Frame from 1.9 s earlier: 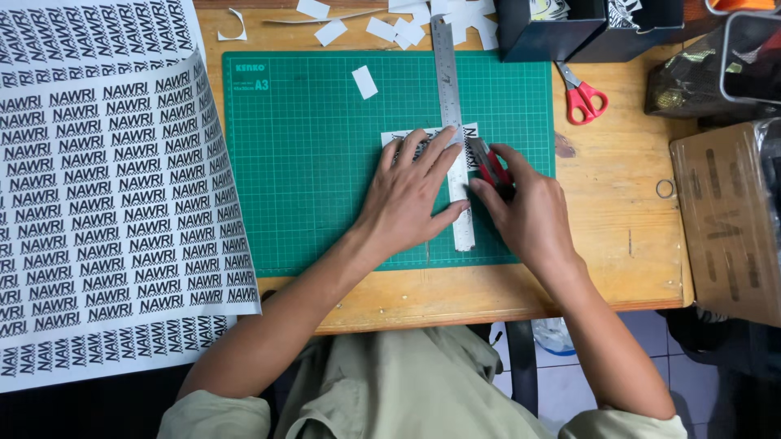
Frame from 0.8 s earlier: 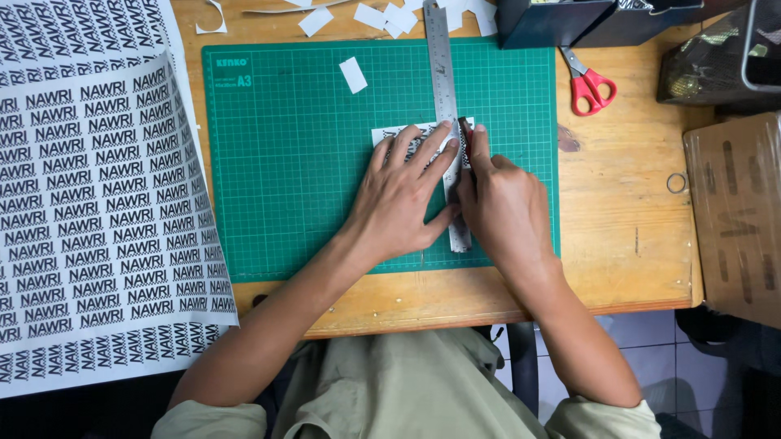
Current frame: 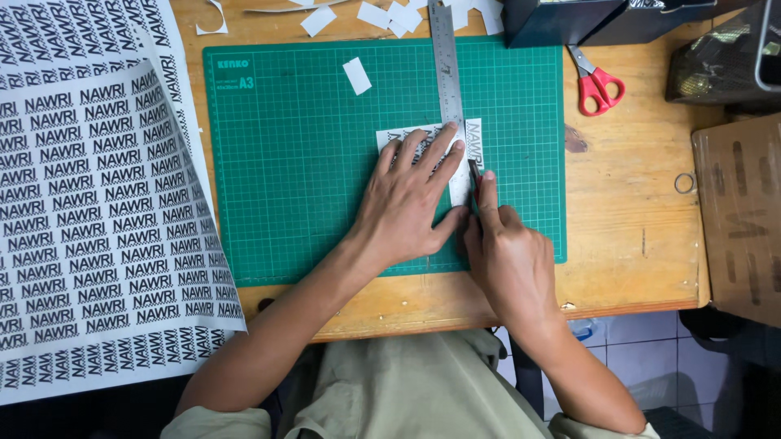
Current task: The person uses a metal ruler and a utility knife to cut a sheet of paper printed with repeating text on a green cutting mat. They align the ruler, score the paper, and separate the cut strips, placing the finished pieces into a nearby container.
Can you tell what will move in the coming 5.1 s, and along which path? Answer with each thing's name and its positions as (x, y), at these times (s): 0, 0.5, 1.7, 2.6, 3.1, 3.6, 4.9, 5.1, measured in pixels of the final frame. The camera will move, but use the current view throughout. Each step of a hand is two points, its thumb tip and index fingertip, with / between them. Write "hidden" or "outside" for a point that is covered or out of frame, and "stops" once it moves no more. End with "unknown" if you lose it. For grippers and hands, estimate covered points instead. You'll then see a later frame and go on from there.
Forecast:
metal ruler: (453, 123) (454, 126) (455, 128) (462, 135) (462, 135) (462, 135) (437, 137) (439, 135)
red and black utility knife: (476, 190) (481, 206) (506, 176) (518, 174) (632, 74) (629, 61) (489, 124) (488, 124)
single NAWRI label: (475, 143) (475, 143) (495, 126) (522, 99) outside outside hidden hidden
left hand: (458, 212)/(461, 148) (461, 212)/(462, 148) (462, 211)/(466, 137) (487, 227)/(516, 139) (571, 113)/(645, 15) (573, 98)/outside (456, 213)/(439, 143) (452, 213)/(443, 140)
right hand: (477, 222)/(488, 173) (481, 232)/(493, 190) (504, 184)/(494, 139) (511, 175)/(515, 121) (625, 67)/outside (614, 64)/outside (474, 152)/(491, 94) (473, 150)/(489, 94)

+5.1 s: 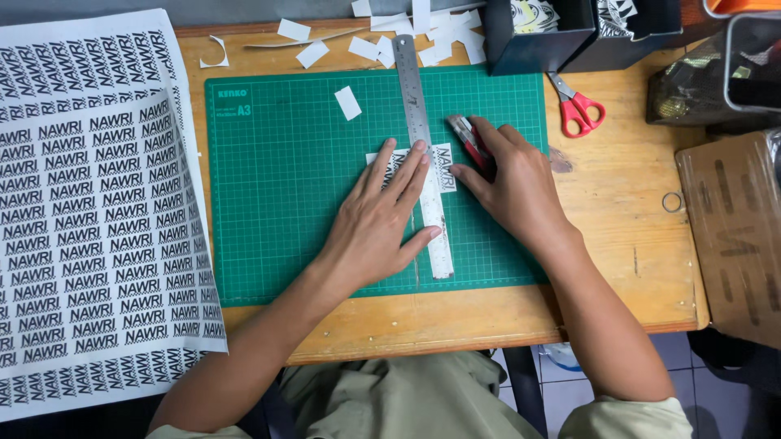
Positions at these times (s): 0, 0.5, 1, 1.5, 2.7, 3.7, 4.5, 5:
right hand: (459, 170)/(472, 118) (442, 172)/(472, 113) (444, 173)/(473, 113) (446, 173)/(474, 113) (450, 174)/(473, 117) (444, 170)/(469, 116) stops

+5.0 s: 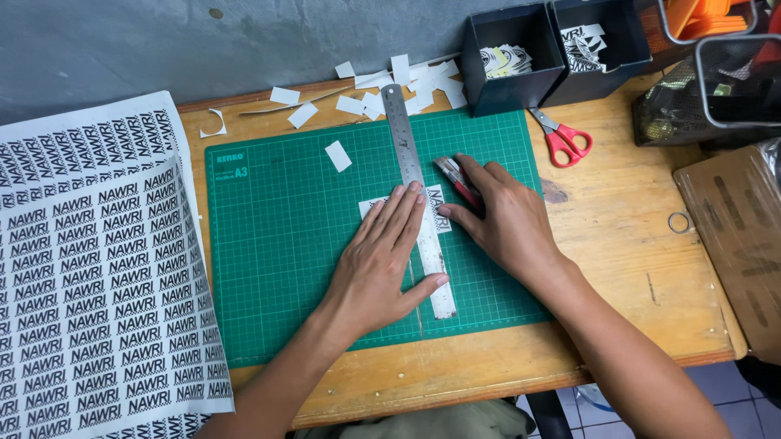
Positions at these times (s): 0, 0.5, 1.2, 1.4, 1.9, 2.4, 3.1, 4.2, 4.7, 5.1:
right hand: (441, 208)/(458, 156) (455, 194)/(464, 155) stops

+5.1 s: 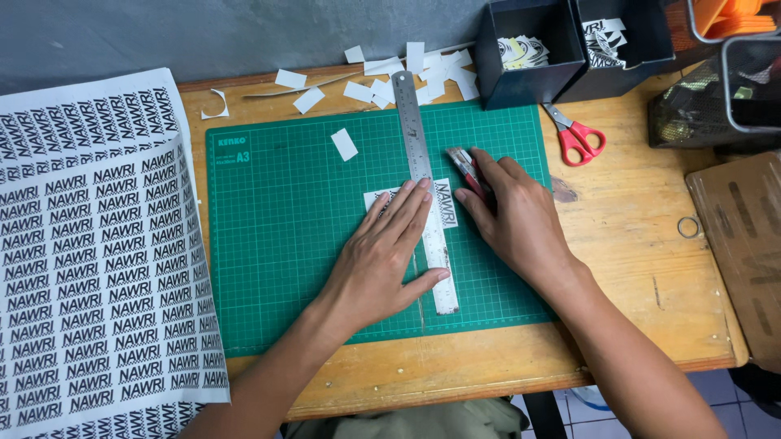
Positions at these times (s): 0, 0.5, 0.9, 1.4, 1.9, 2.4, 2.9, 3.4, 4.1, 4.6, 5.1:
red and black utility knife: (472, 177) (539, 113) (448, 147) (477, 153) (476, 155) (477, 155) (477, 153) (476, 159) (476, 190) (455, 206) (451, 204)
right hand: (461, 194)/(472, 150) (525, 141)/(552, 84) (448, 180)/(448, 122) (477, 179)/(483, 134) (476, 177)/(484, 134) (476, 176)/(483, 133) (475, 177)/(484, 132) (474, 180)/(484, 138) (481, 218)/(473, 176) (465, 234)/(458, 183) (461, 237)/(455, 187)

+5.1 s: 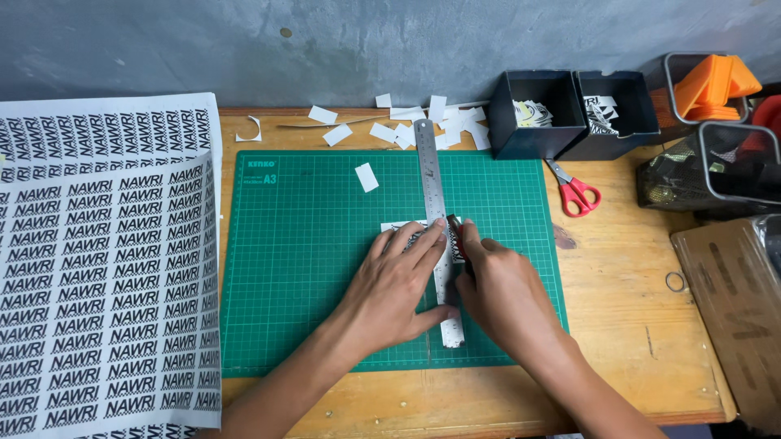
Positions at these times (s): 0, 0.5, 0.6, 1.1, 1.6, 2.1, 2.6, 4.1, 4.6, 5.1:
red and black utility knife: (461, 244) (461, 253) (461, 261) (464, 298) (484, 287) (496, 264) (513, 265) (608, 154) (514, 208) (486, 218)
single NAWRI label: (456, 241) (456, 241) (456, 241) (456, 241) (459, 238) (468, 233) (485, 234) (627, 99) (619, 103) hidden
left hand: (451, 315)/(443, 241) (453, 311)/(444, 237) (453, 308)/(444, 240) (457, 309)/(443, 240) (459, 311)/(448, 242) (458, 310)/(447, 234) (459, 306)/(456, 230) (572, 182)/(600, 111) (470, 237)/(461, 178) (459, 305)/(428, 238)
right hand: (469, 276)/(465, 228) (474, 292)/(464, 236) (474, 301)/(466, 244) (473, 335)/(473, 274) (485, 307)/(478, 242) (492, 292)/(476, 242) (509, 296)/(490, 243) (608, 171)/(617, 115) (511, 233)/(514, 169) (468, 244)/(492, 175)

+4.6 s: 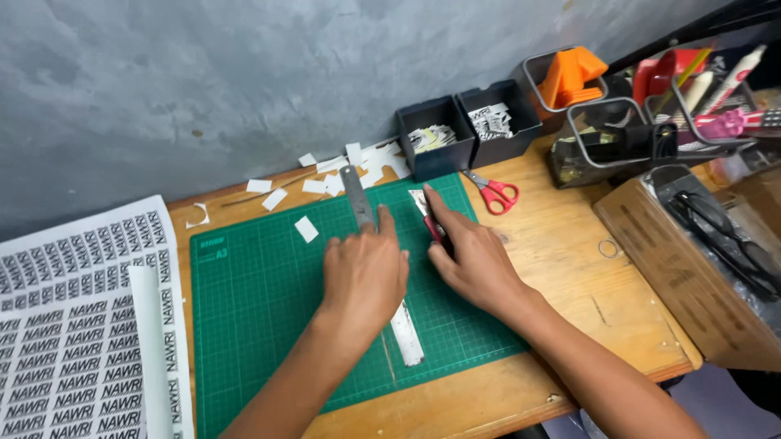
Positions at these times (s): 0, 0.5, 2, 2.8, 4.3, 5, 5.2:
red and black utility knife: (433, 224) (417, 238) stops
short paper strip of NAWRI labels: (353, 281) (352, 282) (363, 272) stops
left hand: (405, 260)/(384, 209) (412, 325)/(365, 271) (402, 322)/(374, 257) (403, 313)/(375, 254) (402, 317)/(383, 258) stops
right hand: (436, 247)/(424, 190) (409, 266)/(410, 200) (404, 276)/(411, 204) stops

